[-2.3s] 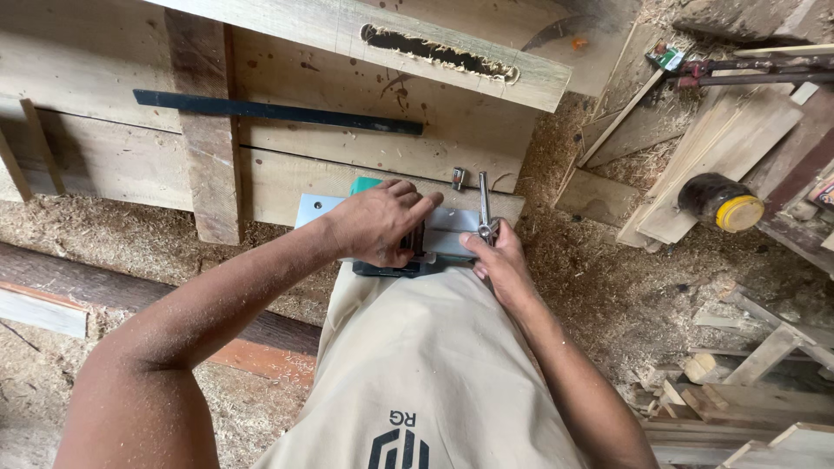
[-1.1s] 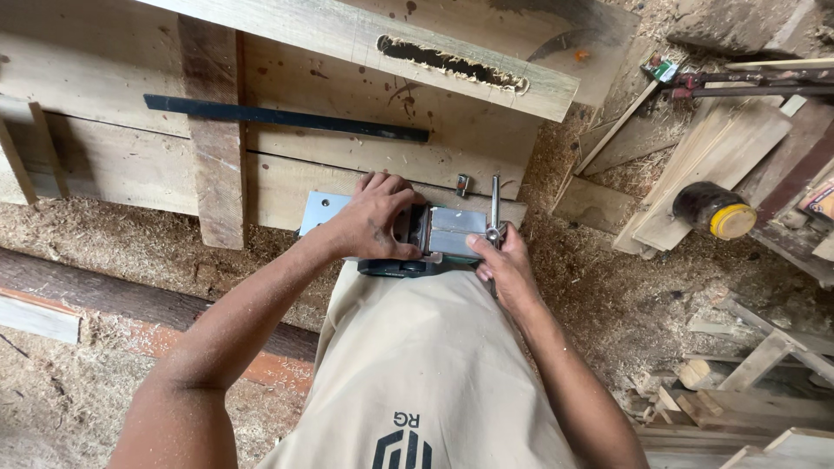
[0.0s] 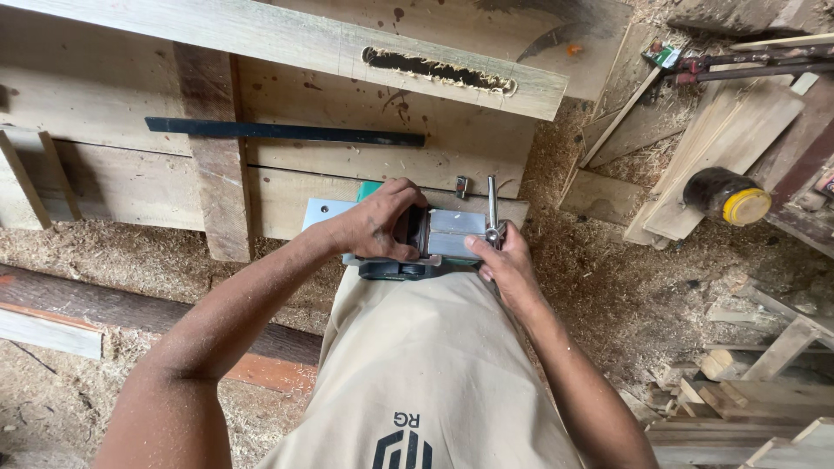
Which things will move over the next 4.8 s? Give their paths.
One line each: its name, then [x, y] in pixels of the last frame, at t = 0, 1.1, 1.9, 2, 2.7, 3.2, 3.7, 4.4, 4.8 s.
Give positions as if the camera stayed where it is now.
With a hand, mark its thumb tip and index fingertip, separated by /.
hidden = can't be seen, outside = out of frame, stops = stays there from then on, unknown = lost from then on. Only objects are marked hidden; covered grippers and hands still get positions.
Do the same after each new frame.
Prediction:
green electric hand planer: [409, 233] [407, 231] [388, 229] stops
chrome T-handle wrench: [493, 232] [489, 231] [508, 225] [525, 228] [672, 326] [659, 318] [710, 288] [767, 237] [770, 260]
long dark metal strip: [285, 132] [285, 132] [286, 131] [280, 123] [596, 254] [577, 223] [565, 220] [551, 215] [531, 209]
left hand: [411, 256]/[422, 205] [401, 254]/[415, 200] [295, 121]/[308, 89] [309, 117]/[310, 98] [587, 265]/[595, 247] [585, 235]/[576, 218] [580, 233]/[567, 217] [572, 229]/[555, 214] [542, 220]/[541, 208]
right hand: [470, 241]/[484, 233] [464, 240]/[479, 232] [493, 230]/[499, 233] [507, 231]/[515, 237] [695, 329]/[661, 325] [683, 324]/[649, 317] [743, 299]/[702, 293] [801, 247]/[765, 245] [800, 273]/[775, 257]

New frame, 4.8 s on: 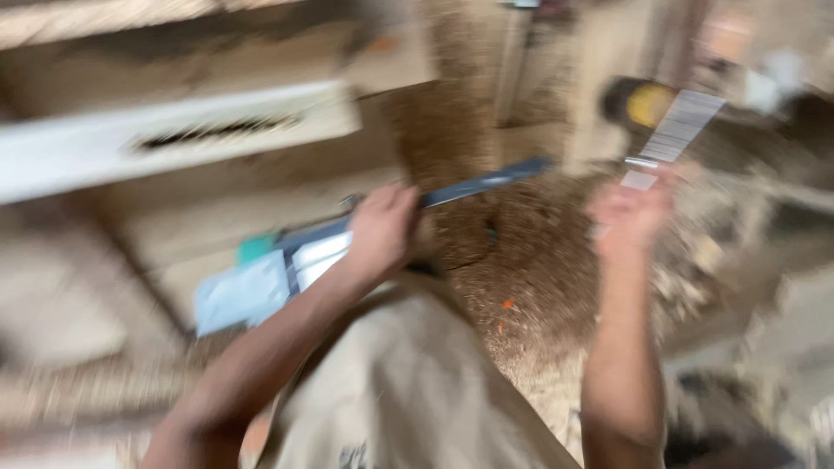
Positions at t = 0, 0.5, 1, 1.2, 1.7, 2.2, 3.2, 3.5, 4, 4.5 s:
green electric hand planer: [278, 280] [278, 280] [278, 280] [280, 280] [270, 279] [269, 277] [281, 276] [282, 273] [287, 272] [301, 280]
chrome T-handle wrench: [645, 167] [536, 217] [405, 233] [384, 239] [373, 235] [375, 232] [371, 236] [371, 235] [378, 223] [378, 201]
long dark metal strip: [416, 203] [392, 260] [143, 221] stops
left hand: [422, 212]/[417, 201] [373, 283]/[368, 263] [178, 223]/[151, 194] [267, 307]/[265, 290] [296, 331]/[308, 310] [296, 326]/[300, 306] [268, 297]/[276, 232] [277, 290]/[283, 223] [250, 352]/[210, 261] [266, 343]/[218, 284]
right hand: [672, 170]/[649, 162] [540, 206]/[529, 217] [386, 240]/[400, 228] [362, 249]/[378, 229] [353, 253]/[368, 229] [356, 250]/[371, 226] [351, 252]/[366, 233] [351, 251]/[366, 233] [360, 233]/[373, 224] [361, 203]/[372, 193]

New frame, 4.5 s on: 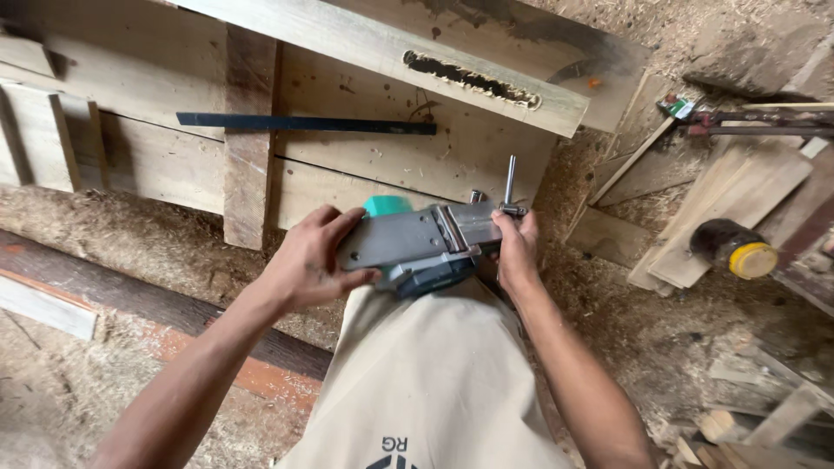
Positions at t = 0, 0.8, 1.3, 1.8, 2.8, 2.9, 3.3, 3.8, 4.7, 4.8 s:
green electric hand planer: [420, 240] [391, 292] [421, 302] [411, 301] [366, 264] [361, 265] [347, 260] [372, 242] [355, 220] [354, 219]
chrome T-handle wrench: [508, 208] [461, 248] [526, 244] [449, 239] [552, 232] [515, 245] [438, 207] [473, 223] [521, 237] [524, 232]
left hand: [374, 276]/[356, 205] [395, 261]/[339, 256] [422, 364]/[384, 312] [412, 368]/[374, 315] [358, 326]/[319, 270] [351, 328]/[309, 273] [318, 321]/[275, 253] [304, 275]/[306, 217] [377, 269]/[363, 246] [374, 271]/[361, 250]
right hand: [496, 202]/[504, 199] [448, 250]/[444, 255] [488, 251]/[500, 257] [425, 272]/[431, 274] [533, 221]/[524, 236] [498, 239]/[491, 253] [415, 195]/[410, 212] [452, 217]/[450, 214] [503, 239]/[491, 247] [506, 235]/[494, 245]

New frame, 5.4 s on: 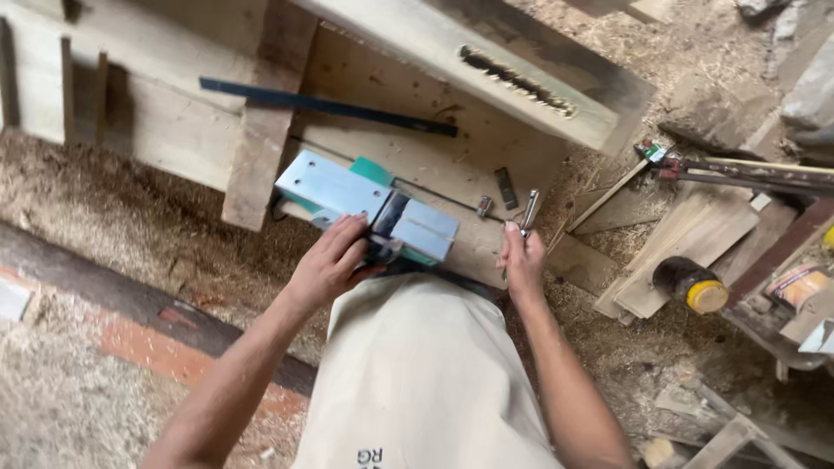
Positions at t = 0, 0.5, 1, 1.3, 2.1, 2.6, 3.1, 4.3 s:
green electric hand planer: [370, 208] [363, 210] [360, 211] [350, 210] [350, 210] [350, 210] [347, 212] [365, 201]
chrome T-handle wrench: [523, 232] [478, 207] [509, 240] [484, 245] [480, 258] [462, 226] [416, 175] [413, 191]
small chrome socket: [483, 206] [470, 207] [490, 229] [447, 243] [460, 260] [438, 237] [417, 193] hidden
left hand: [381, 268]/[366, 241] [378, 271]/[369, 240] [379, 277]/[368, 242] [432, 278]/[444, 242] [440, 288]/[449, 251] [418, 259]/[412, 234] [346, 220]/[344, 211] [382, 196]/[368, 194]
right hand: [506, 222]/[503, 232] [458, 186]/[482, 186] [484, 242]/[483, 242] [454, 265]/[453, 250] [471, 261]/[461, 244] [447, 225]/[448, 231] [401, 181]/[426, 181] [400, 195]/[414, 192]

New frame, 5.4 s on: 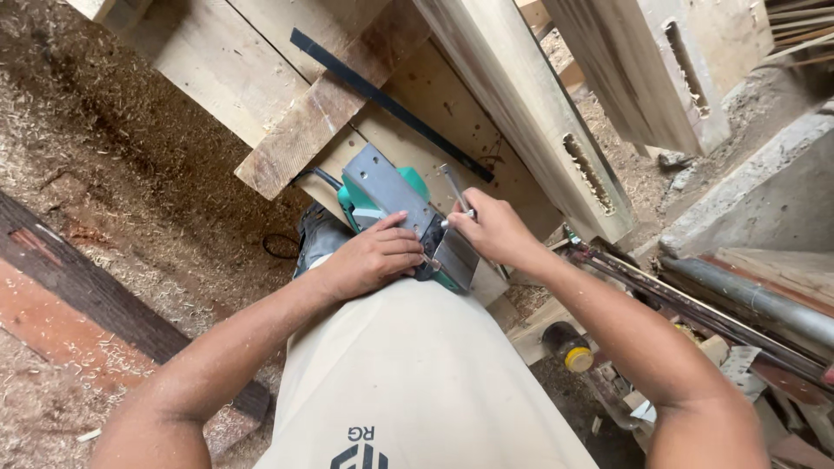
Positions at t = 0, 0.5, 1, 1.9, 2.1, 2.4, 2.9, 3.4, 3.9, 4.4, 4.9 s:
green electric hand planer: [410, 215] [410, 214] [407, 209] [408, 195] [413, 204] [409, 216] [401, 214] [402, 215] [402, 216] [403, 217] [407, 226]
chrome T-handle wrench: [468, 212] [457, 241] [453, 237] [452, 237] [460, 225] [461, 227] [486, 216] [463, 234] [463, 236] [461, 230] [457, 267]
small chrome socket: [447, 223] hidden hidden hidden hidden hidden hidden hidden hidden hidden [437, 269]
left hand: [409, 274]/[422, 259] [413, 277]/[425, 262] [416, 268]/[424, 254] [438, 287]/[432, 258] [422, 276]/[429, 256] [409, 269]/[430, 260] [381, 266]/[411, 255] [394, 269]/[420, 259] [407, 274]/[428, 263] [405, 276]/[427, 264] [400, 284]/[415, 281]
right hand: [451, 217]/[462, 214] [433, 235]/[444, 245] [435, 235]/[446, 242] [455, 258]/[459, 252] [464, 253]/[445, 246] [473, 256]/[445, 247] [475, 234]/[455, 219] [442, 230]/[455, 235] [444, 241]/[452, 243] [458, 253]/[450, 249] [458, 280]/[438, 260]

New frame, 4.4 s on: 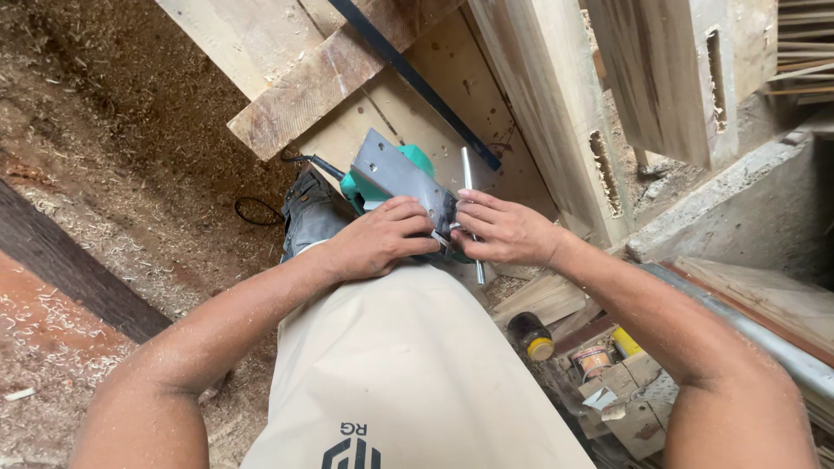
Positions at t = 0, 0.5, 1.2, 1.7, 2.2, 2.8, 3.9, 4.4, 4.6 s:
chrome T-handle wrench: [473, 216] [460, 253] [464, 243] [460, 249] [445, 255] [466, 221] [469, 234] [468, 227] [465, 235]
small chrome socket: hidden [440, 253] [446, 250] hidden hidden [443, 241] [447, 226] [452, 226] [442, 236]
left hand: [410, 257]/[435, 247] [401, 264]/[417, 263] [400, 267]/[421, 264] [400, 266]/[418, 263] [402, 265]/[419, 262] [391, 264]/[416, 259] stops
right hand: [466, 238]/[460, 235] [459, 266]/[442, 244] [451, 248]/[457, 246] [443, 242]/[444, 252] [448, 272]/[443, 245] [456, 244]/[459, 244] [452, 222]/[453, 232] [469, 232]/[464, 217] [445, 234]/[455, 243]

